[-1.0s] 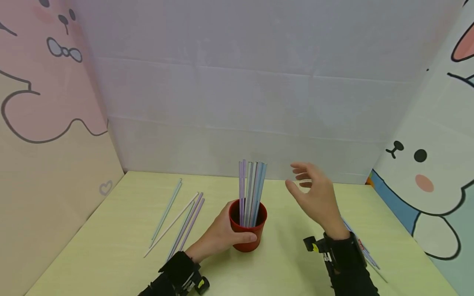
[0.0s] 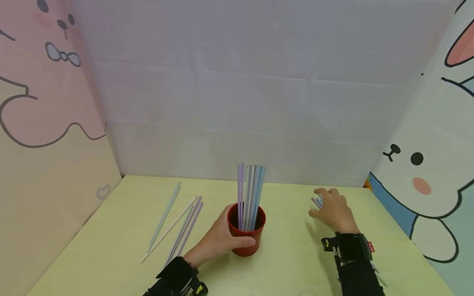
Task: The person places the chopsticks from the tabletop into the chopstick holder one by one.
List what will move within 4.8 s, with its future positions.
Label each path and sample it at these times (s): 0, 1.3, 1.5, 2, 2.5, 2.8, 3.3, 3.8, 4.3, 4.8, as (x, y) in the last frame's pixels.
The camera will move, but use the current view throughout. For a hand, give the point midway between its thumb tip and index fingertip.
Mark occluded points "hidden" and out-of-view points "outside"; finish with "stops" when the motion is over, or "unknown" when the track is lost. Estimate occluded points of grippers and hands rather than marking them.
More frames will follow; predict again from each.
pale green chopstick: (352, 247) (348, 247) (347, 247) (331, 223) hidden (290, 182) (287, 184) (266, 194) (253, 196) hidden
right hand: (312, 202) (316, 219) (315, 220) (311, 202) (303, 176) (303, 172) (303, 172) (273, 179) (256, 187) (257, 186)

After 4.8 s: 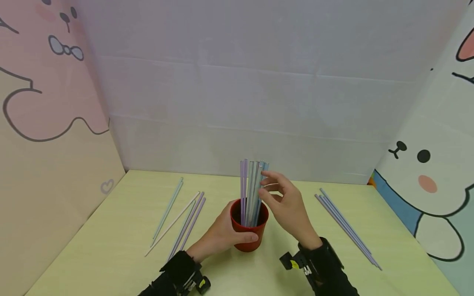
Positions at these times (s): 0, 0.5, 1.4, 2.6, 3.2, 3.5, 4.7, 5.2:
purple chopstick: (346, 230) (346, 230) (346, 230) (342, 229) (335, 224) (322, 200) (280, 177) (258, 191)
right hand: (260, 183) (271, 180) (321, 194) (322, 213) (316, 203) (312, 185) (282, 172) (259, 184)

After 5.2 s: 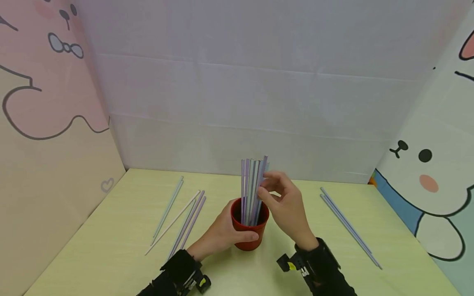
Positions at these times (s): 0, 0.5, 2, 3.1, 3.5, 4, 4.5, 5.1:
blue chopstick: (350, 230) (350, 230) (350, 230) (350, 230) (346, 231) (339, 232) (317, 200) (292, 175)
right hand: (260, 183) (255, 188) (325, 195) (325, 210) (327, 212) (322, 215) (309, 186) (296, 170)

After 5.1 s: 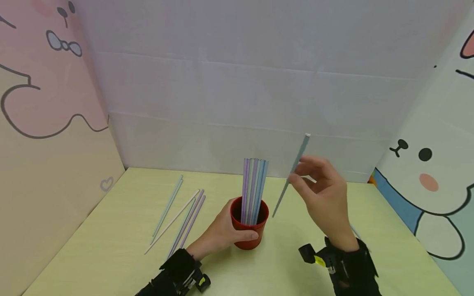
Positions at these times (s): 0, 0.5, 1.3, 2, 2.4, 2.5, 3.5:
blue chopstick: (291, 175) (264, 185) (252, 192) hidden hidden hidden hidden
right hand: (295, 170) (266, 178) (251, 189) (286, 176) (313, 181) (316, 182) unknown

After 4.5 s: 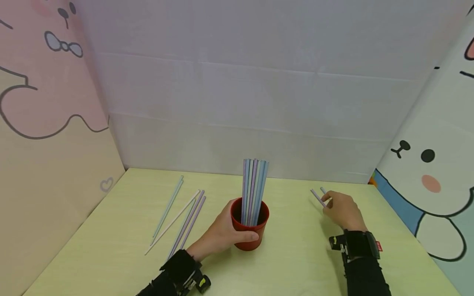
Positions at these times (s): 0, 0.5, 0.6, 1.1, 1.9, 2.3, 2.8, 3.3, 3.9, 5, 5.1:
purple chopstick: (339, 224) (322, 190) (320, 183) (306, 173) (265, 188) (257, 193) (256, 194) hidden hidden hidden hidden
right hand: (323, 204) (320, 172) (321, 168) (314, 164) (268, 179) (259, 185) (258, 187) (283, 175) (326, 180) (339, 211) (339, 212)

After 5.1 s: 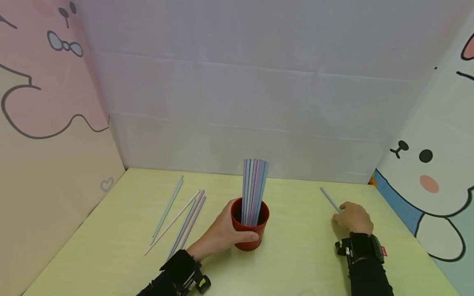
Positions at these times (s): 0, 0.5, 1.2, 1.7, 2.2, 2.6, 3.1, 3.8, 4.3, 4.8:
blue chopstick: (346, 220) (341, 220) (326, 182) (309, 164) (281, 171) (262, 184) (257, 194) hidden hidden hidden
left hand: (250, 216) (251, 216) (251, 216) (250, 216) (251, 215) (251, 215) (250, 215) (252, 216) (233, 205) (202, 209)
right hand: (339, 212) (335, 213) (324, 178) (307, 168) (279, 174) (259, 189) (254, 195) (263, 189) (272, 192) (275, 199)

